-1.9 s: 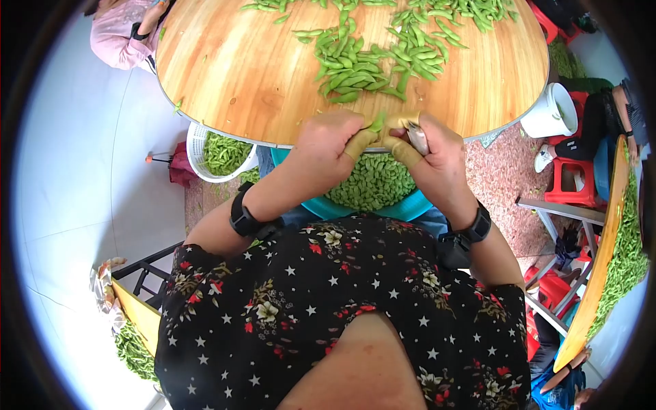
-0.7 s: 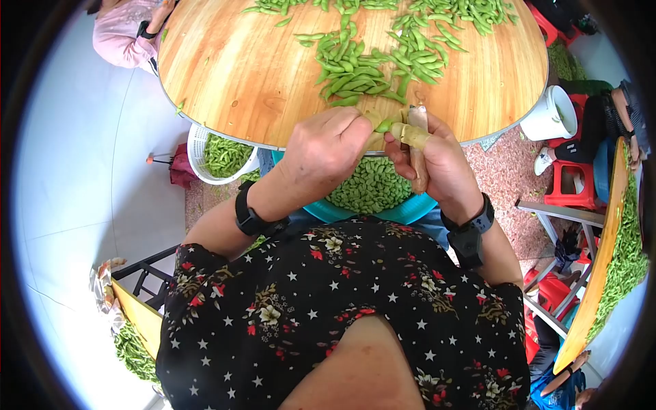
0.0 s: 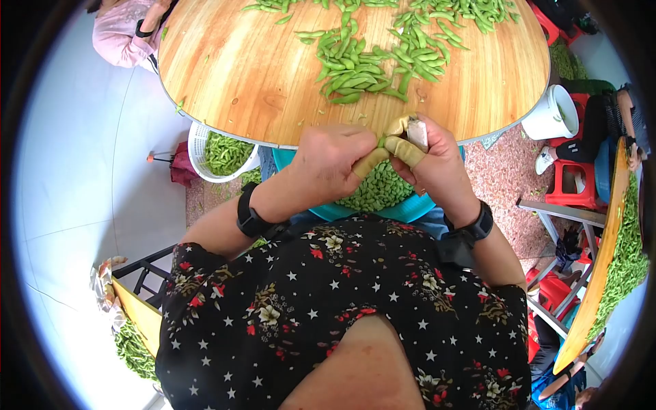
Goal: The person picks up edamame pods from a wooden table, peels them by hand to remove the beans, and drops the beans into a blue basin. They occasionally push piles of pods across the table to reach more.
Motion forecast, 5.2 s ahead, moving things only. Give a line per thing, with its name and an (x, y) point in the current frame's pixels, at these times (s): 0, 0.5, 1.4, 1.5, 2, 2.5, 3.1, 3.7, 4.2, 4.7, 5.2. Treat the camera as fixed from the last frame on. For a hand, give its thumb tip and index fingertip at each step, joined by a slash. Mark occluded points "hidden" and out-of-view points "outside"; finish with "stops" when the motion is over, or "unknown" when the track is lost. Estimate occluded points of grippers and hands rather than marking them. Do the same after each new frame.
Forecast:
small knife with taped handle: (417, 137) (402, 147) (389, 160) (391, 150) (401, 102) (396, 87) (401, 145) (392, 141) (388, 127) (384, 113) (396, 134)
green edamame pod: (382, 141) (387, 160) hidden hidden hidden hidden hidden hidden hidden hidden hidden
green edamame pod: hidden hidden hidden hidden hidden (374, 73) (382, 150) (378, 142) hidden hidden hidden
green edamame pod: hidden hidden hidden hidden hidden hidden hidden hidden hidden (368, 96) (375, 114)
left hand: (380, 157)/(362, 154) (372, 171)/(360, 165) (343, 65)/(346, 52) (339, 66)/(346, 53) (340, 69)/(344, 61) (367, 75)/(363, 62) (360, 162)/(356, 156) (358, 164)/(363, 160) (309, 92)/(301, 84) (356, 113)/(369, 84) (361, 116)/(382, 96)
right hand: (391, 140)/(391, 137) (382, 161)/(377, 157) (382, 163)/(368, 166) (391, 157)/(376, 157) (395, 107)/(382, 108) (390, 96)/(382, 87) (396, 146)/(388, 156) (381, 140)/(383, 152) (372, 176)/(375, 184) (379, 112)/(366, 106) (391, 119)/(376, 117)

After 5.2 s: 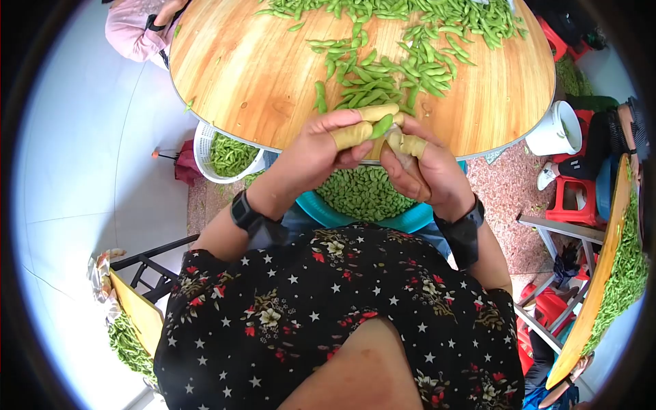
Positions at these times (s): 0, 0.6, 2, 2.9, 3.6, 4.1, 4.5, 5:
small knife with taped handle: (400, 148) (412, 126) (387, 132) (397, 147) (390, 172) (384, 130) (389, 129) (400, 166)
green edamame pod: hidden hidden (364, 121) (380, 156) hidden hidden hidden hidden
green edamame pod: (321, 96) (321, 96) (321, 96) (321, 96) (321, 96) (349, 103) (372, 109) (376, 135)
left hand: (367, 129)/(389, 110) (370, 120)/(379, 113) (356, 125)/(366, 110) (356, 162)/(356, 160) (329, 199)/(316, 191) (341, 108)/(334, 96) (362, 122)/(374, 98) (368, 146)/(376, 125)
right hand: (396, 133)/(381, 130) (388, 131)/(398, 122) (380, 138)/(369, 129) (388, 151)/(382, 160) (386, 180)/(387, 186) (378, 135)/(365, 137) (385, 124)/(373, 124) (390, 138)/(374, 142)

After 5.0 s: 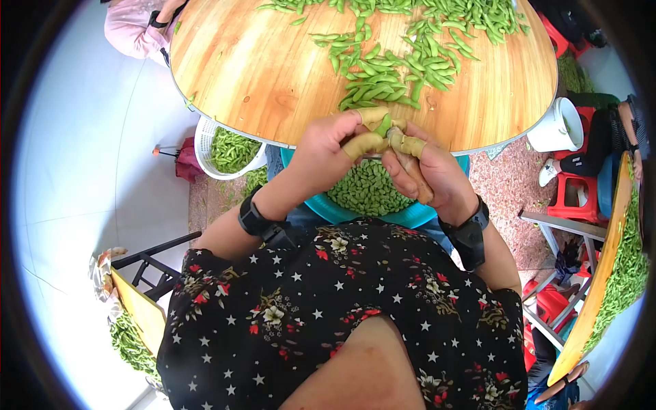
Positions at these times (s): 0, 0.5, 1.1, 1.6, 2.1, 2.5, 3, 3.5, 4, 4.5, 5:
small knife with taped handle: (406, 159) (400, 160) (398, 160) (408, 141) (395, 157) (392, 176) (400, 127) (398, 141) (400, 162) (414, 152) (412, 160)
green edamame pod: (383, 126) (381, 120) (386, 123) (386, 148) hidden hidden hidden hidden hidden hidden hidden
green edamame pod: hidden hidden hidden hidden hidden hidden hidden (377, 134) (384, 166) (392, 153) hidden
left hand: (374, 139)/(381, 118) (368, 135)/(378, 115) (374, 131)/(380, 121) (379, 145)/(373, 152) (366, 181)/(359, 174) (304, 54)/(306, 46) (340, 89)/(340, 75) (367, 139)/(365, 130) (367, 172)/(362, 163) (372, 155)/(378, 151) (377, 145)/(378, 142)
right hand: (396, 131)/(380, 135) (388, 129)/(377, 134) (392, 134)/(381, 143) (386, 152)/(397, 145) (390, 165)/(396, 158) (386, 185)/(391, 191) (396, 132)/(383, 123) (395, 145)/(398, 150) (395, 162)/(397, 174) (393, 161)/(410, 160) (407, 168)/(400, 166)

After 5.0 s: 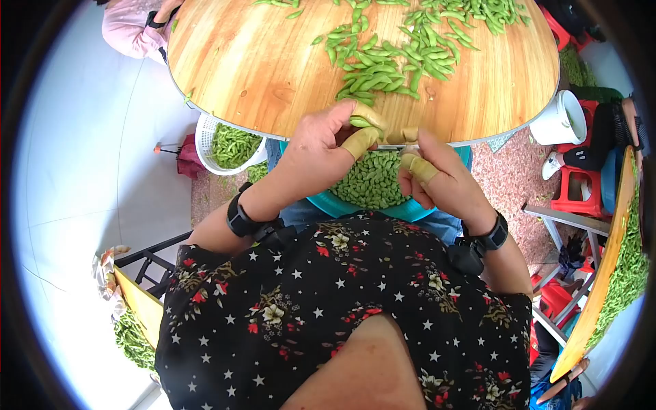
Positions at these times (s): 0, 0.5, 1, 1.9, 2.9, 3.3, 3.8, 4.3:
small knife with taped handle: (410, 151) (400, 144) (411, 172) (395, 172) (400, 130) (400, 139) (405, 128) (405, 128)
green edamame pod: (363, 123) (371, 130) (387, 163) hidden hidden hidden hidden hidden
green edamame pod: hidden hidden hidden hidden (378, 119) (385, 146) (386, 130) hidden
left hand: (374, 135)/(375, 132) (371, 134)/(377, 126) (375, 169)/(373, 160) (310, 126)/(301, 121) (368, 124)/(368, 115) (366, 149)/(368, 144) (369, 139)/(375, 124) (368, 150)/(381, 134)
right hand: (405, 158)/(398, 157) (398, 151)/(394, 150) (400, 158)/(399, 172) (391, 179)/(390, 174) (393, 138)/(389, 134) (396, 147)/(390, 150) (392, 132)/(390, 127) (390, 140)/(392, 138)

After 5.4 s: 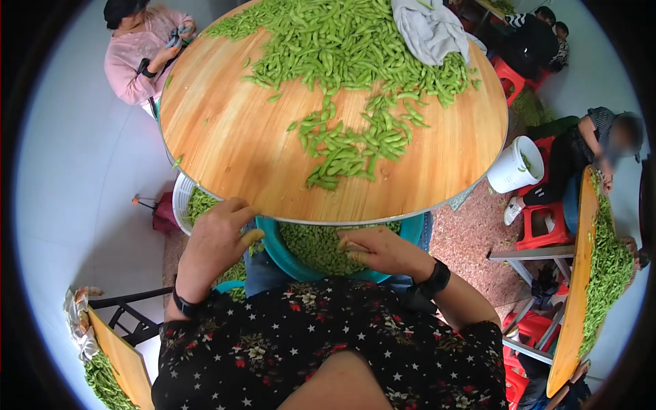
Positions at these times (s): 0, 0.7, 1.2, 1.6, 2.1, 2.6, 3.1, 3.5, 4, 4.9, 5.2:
small knife with taped handle: hidden hidden hidden hidden hidden hidden hidden (363, 208) (353, 213) (358, 231) (365, 244)
pile of edamame pods: (374, 70) (369, 67) (350, 100) (348, 103) (351, 116) (346, 128) (344, 140) stops
green edamame pod: hidden hidden hidden hidden hidden hidden hidden (328, 151) (336, 189) (346, 205) (348, 210)
left hand: (255, 227)/(256, 214) (278, 177)/(277, 167) (282, 183)/(278, 171) (284, 182)/(278, 171) (303, 204)/(286, 153) (327, 200)/(312, 155) (322, 189)/(314, 147) (322, 177)/(324, 155) (320, 202)/(333, 179) (332, 220)/(345, 190) (340, 227)/(347, 204)
right hand: (350, 255)/(349, 247) (396, 64)/(395, 53) (374, 84)/(363, 74) (355, 94)/(353, 87) (429, 92)/(423, 85) (386, 76)/(381, 66) (376, 106)/(369, 92) (344, 179)/(325, 167) (347, 215)/(336, 202) (353, 209)/(338, 200) (355, 214)/(339, 211)

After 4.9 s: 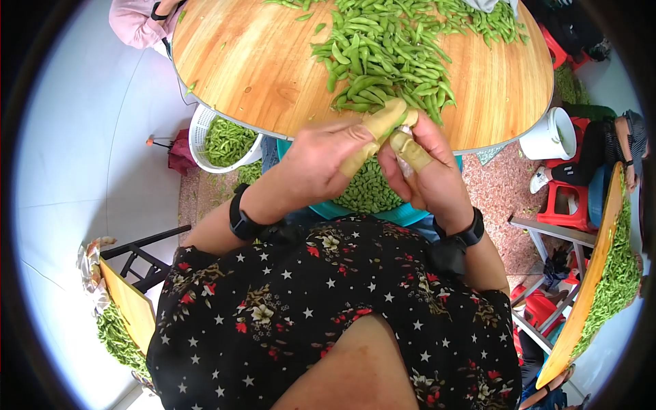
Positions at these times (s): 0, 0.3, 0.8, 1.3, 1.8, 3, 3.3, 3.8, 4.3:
small knife with taped handle: (404, 159) (408, 177) (399, 181) (418, 146) (423, 141) (418, 153) (416, 135) (390, 189) (400, 175)
green edamame pod: (393, 125) (391, 135) (389, 157) (391, 145) (386, 158) (384, 134) (381, 144) hidden hidden
left hand: (375, 141)/(394, 106) (380, 153)/(390, 127) (374, 153)/(380, 155) (382, 146)/(379, 148) (374, 183)/(373, 168) (369, 156)/(359, 150) (364, 167)/(358, 164) (212, 131)/(208, 128) (305, 129)/(307, 122)
right hand: (400, 131)/(382, 120) (399, 140)/(379, 134) (397, 167)/(388, 170) (391, 155)/(399, 146) (404, 158)/(404, 146) (406, 160)/(400, 159) (401, 141)/(389, 131) (382, 197)/(376, 195) (397, 180)/(382, 177)

